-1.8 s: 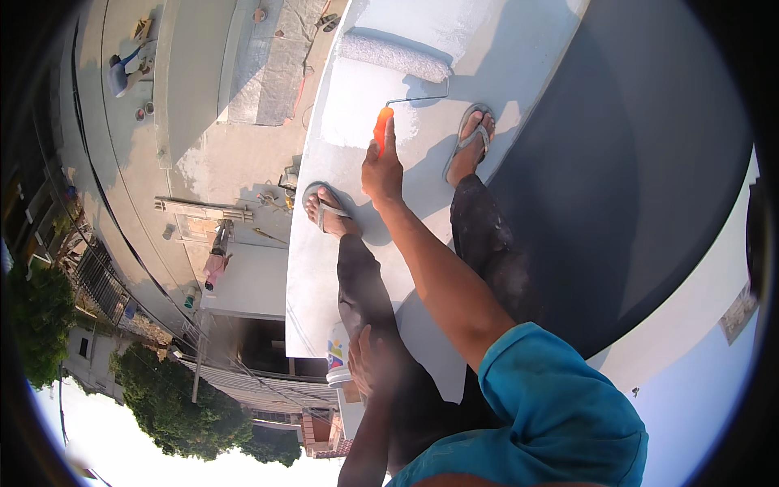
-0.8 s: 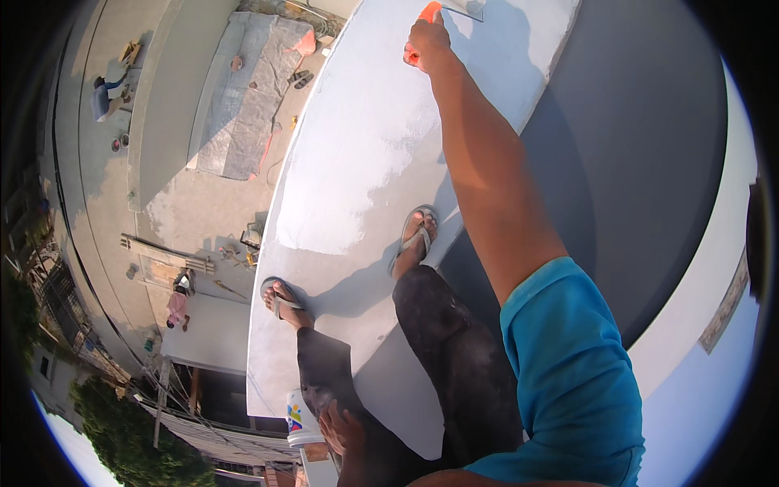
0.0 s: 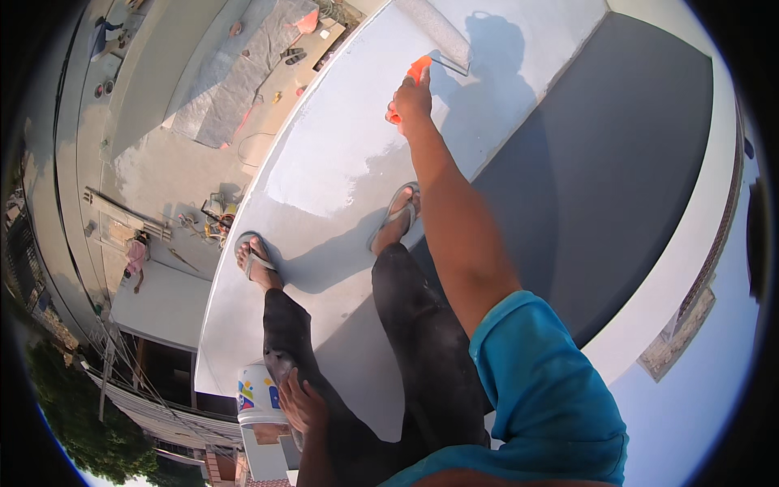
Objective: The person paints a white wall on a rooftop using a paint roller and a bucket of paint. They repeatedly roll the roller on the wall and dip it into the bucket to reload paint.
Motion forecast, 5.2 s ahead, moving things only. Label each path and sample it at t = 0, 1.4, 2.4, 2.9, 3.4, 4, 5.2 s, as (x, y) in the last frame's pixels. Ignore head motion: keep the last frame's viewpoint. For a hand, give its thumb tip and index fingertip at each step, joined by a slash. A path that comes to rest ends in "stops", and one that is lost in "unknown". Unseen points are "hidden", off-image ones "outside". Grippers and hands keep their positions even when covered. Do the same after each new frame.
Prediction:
paint roller with orange handle: (422, 62) (306, 226) (363, 129) (437, 21) (461, 41) (390, 157) (409, 134)
left hand: (306, 384)/(293, 370) (306, 386)/(292, 371) (303, 381)/(290, 369) (307, 383)/(293, 370) (307, 384)/(294, 373) (267, 378)/(252, 361) (288, 387)/(275, 375)
right hand: (407, 79)/(424, 71) (294, 250)/(312, 230) (347, 151)/(371, 134) (411, 35)/(427, 30) (472, 22)/(475, 19) (376, 185)/(383, 167) (391, 151)/(410, 140)

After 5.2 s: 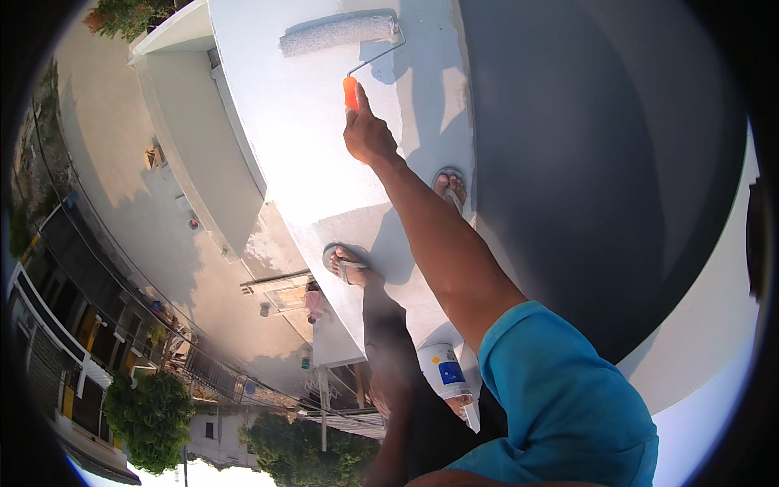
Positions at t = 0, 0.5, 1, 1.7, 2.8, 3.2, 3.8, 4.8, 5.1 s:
paint roller with orange handle: (349, 84) (353, 10) (382, 93) (410, 254) (419, 200) (412, 95) (409, 87) (421, 209) (420, 141)
left hand: (399, 367)/(388, 360) (397, 369)/(385, 358) (382, 364)/(369, 352) (383, 371)/(374, 359) (379, 378)/(370, 364) (382, 373)/(370, 364) (384, 373)/(372, 362) (386, 375)/(375, 362) (392, 373)/(379, 360)
right hand: (346, 112)/(361, 85) outside (383, 119)/(394, 94) (407, 284)/(416, 258) (417, 231)/(425, 208) (408, 126)/(414, 104) (404, 116)/(412, 93) (420, 239)/(428, 215) (420, 171)/(427, 145)

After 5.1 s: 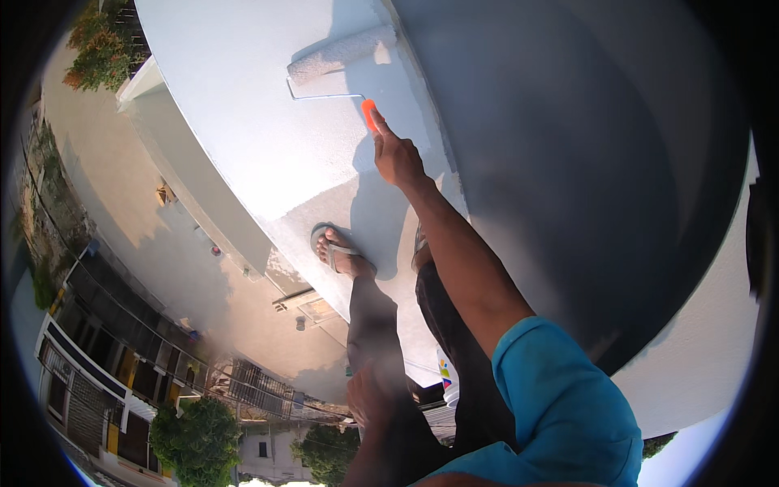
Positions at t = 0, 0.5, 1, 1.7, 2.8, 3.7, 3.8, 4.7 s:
paint roller with orange handle: (368, 106) outside (311, 15) (345, 74) (346, 63) (275, 30) (294, 62) (400, 238)
left hand: (385, 375)/(370, 361) (358, 368)/(343, 353) (357, 367)/(344, 354) (367, 371)/(355, 359) (372, 375)/(360, 361) (378, 371)/(364, 360) (381, 371)/(369, 361) (376, 371)/(366, 355)
right hand: (375, 138)/(377, 109) (320, 17)/outside (312, 35)/(316, 14) (351, 106)/(356, 79) (358, 93)/(358, 64) (284, 61)/(287, 31) (301, 92)/(305, 62) (411, 269)/(422, 247)

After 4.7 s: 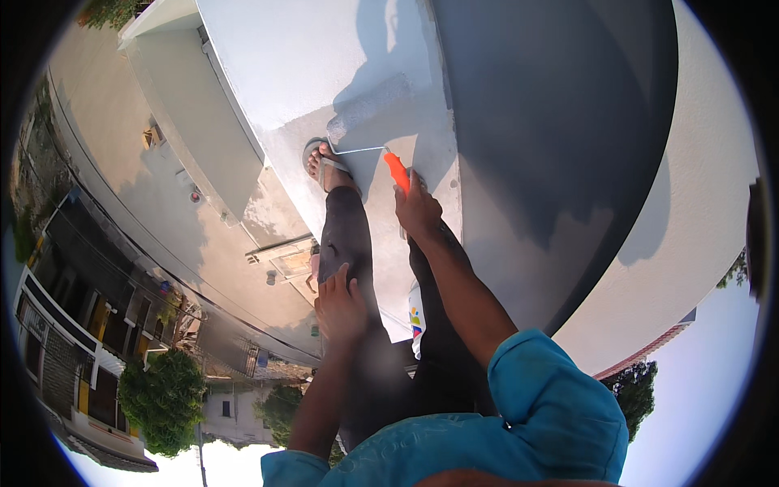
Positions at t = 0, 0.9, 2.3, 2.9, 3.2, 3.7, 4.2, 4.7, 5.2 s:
paint roller with orange handle: (391, 158) (330, 112) (333, 122) (370, 233) (375, 248) (340, 182) (307, 117) (312, 131) (352, 201)
left hand: (353, 282)/(345, 265) (402, 346)/(385, 337) (413, 350)/(399, 341) stops
right hand: (398, 188)/(410, 169) (335, 136)/(345, 111) (327, 137)/(334, 127) (371, 250)/(376, 228) (374, 265)/(382, 242) (340, 204)/(348, 178) (305, 133)/(311, 102) (312, 152)/(320, 121) (353, 221)/(358, 197)

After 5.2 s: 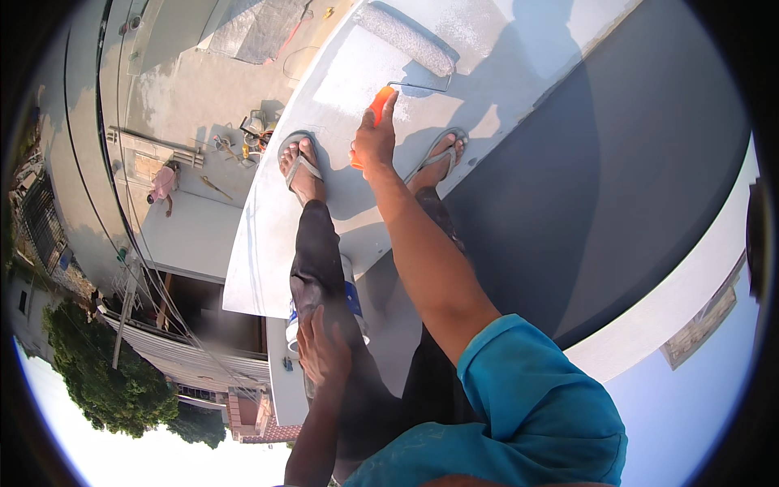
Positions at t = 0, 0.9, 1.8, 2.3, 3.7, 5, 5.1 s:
paint roller with orange handle: (387, 93) (389, 84) (377, 131) (360, 150) (414, 105) (364, 181) (382, 155)
left hand: (335, 326)/(319, 307) (332, 327)/(317, 310) (323, 325)/(306, 306) (318, 324)/(303, 306) (315, 318)/(299, 299) (268, 320)/(261, 296) (268, 323)/(260, 300)
right hand: (367, 113)/(392, 96) (369, 104)/(394, 90) (361, 152)/(387, 132) (342, 169)/(369, 153) (399, 123)/(421, 109) (347, 206)/(366, 189) (364, 183)/(383, 165)

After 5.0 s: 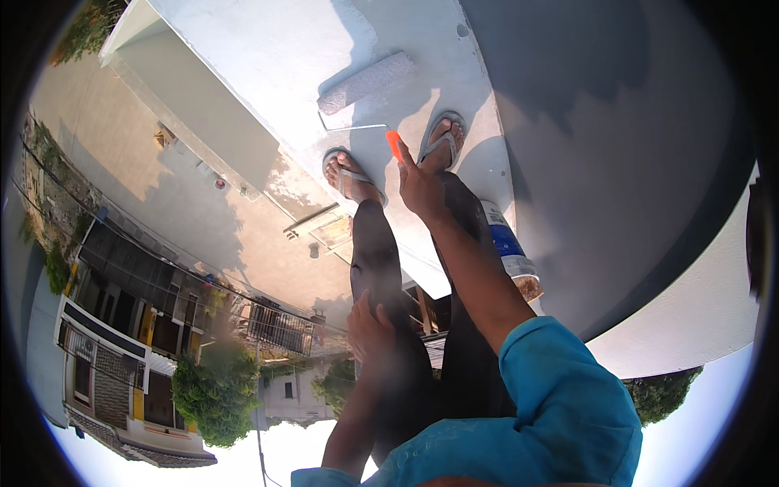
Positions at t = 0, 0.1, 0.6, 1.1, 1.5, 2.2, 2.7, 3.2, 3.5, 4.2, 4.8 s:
paint roller with orange handle: (392, 138) (377, 109) outside (387, 81) (419, 152) outside outside outside (435, 82) (438, 94) (434, 95)
right hand: (397, 169)/(401, 141) (387, 142)/(389, 113) outside (399, 111)/(398, 85) (426, 181)/(427, 156) outside (370, 7)/outside (394, 12)/outside (449, 106)/(447, 86) (450, 122)/(447, 97) (447, 120)/(446, 99)

